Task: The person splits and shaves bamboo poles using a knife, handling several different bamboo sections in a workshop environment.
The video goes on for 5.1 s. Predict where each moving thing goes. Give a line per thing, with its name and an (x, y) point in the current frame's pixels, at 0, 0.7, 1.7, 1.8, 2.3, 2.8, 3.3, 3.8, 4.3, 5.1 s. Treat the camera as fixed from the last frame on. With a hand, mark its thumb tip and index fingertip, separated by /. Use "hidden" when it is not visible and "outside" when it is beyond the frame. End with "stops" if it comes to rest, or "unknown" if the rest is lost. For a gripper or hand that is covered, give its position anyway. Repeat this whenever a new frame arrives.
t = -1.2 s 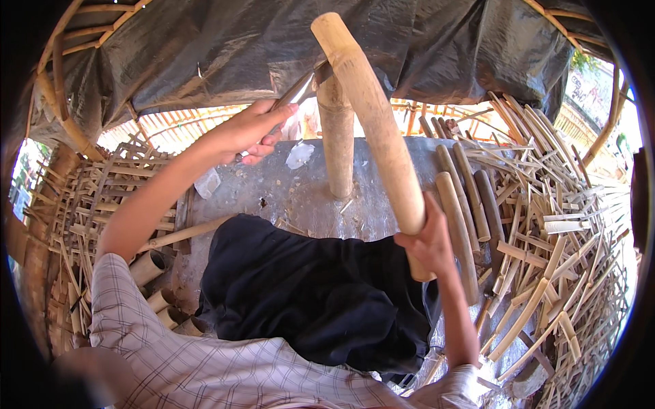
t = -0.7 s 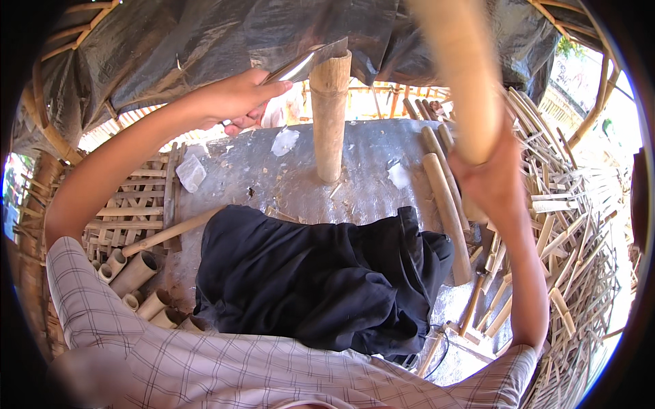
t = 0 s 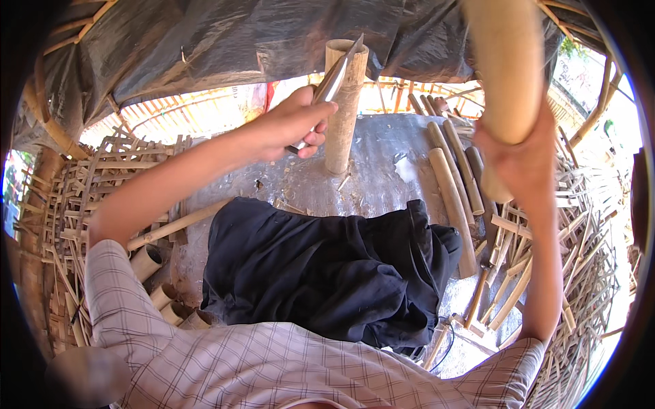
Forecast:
steel knife: (330, 88) (325, 99) (308, 107) (310, 108) (332, 113) (338, 91) (300, 90) (306, 132) (301, 102) (336, 89)
bamboo striking stick: (510, 77) (461, 88) (478, 67) (503, 57) (424, 110) (363, 183) (370, 183) (379, 174) stops
thick hollow bamboo section: (344, 108) (344, 108) (344, 108) (344, 108) (349, 117) (347, 103) (322, 101) (340, 116) (333, 106) (350, 104)
left hand: (339, 106)/(325, 110) (329, 131)/(317, 138) (315, 131)/(298, 136) (315, 136)/(300, 137) (333, 139)/(319, 141) (343, 105)/(340, 110) (310, 113)/(309, 112) (310, 161)/(301, 158) (300, 131)/(294, 132) (333, 110)/(327, 103)
right hand: (479, 138)/(492, 74) (464, 168)/(475, 125) (486, 128)/(488, 75) (485, 111)/(494, 64) (443, 186)/(446, 154) (352, 217)/(352, 217) (353, 210)/(355, 210) (358, 187)/(373, 170) (316, 112)/(332, 83) (354, 106)/(359, 75)

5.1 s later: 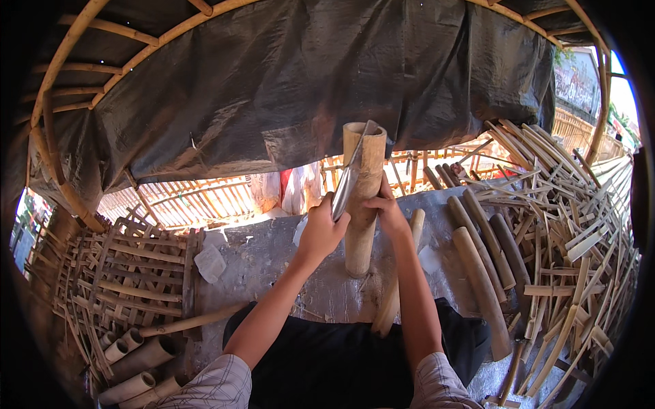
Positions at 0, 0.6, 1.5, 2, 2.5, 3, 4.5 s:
steel knife: (346, 187) (331, 173) (320, 200) (187, 213) (220, 171) (177, 154) (236, 268)
thick hollow bamboo section: (364, 197) (360, 187) (359, 212) (297, 235) (312, 223) (277, 222) (357, 214)
left hand: (344, 212)/(338, 204) (328, 199)/(324, 194) (313, 242)/(301, 231) (129, 238)/(142, 221) (179, 166)/(186, 154) (144, 133)/(156, 121) (259, 296)/(250, 297)
right hand: (367, 204)/(370, 164) (349, 191)/(360, 168) (345, 225)/(358, 186) (291, 258)/(302, 212) (300, 241)/(325, 204) (272, 242)/(291, 203) (345, 235)/(362, 192)

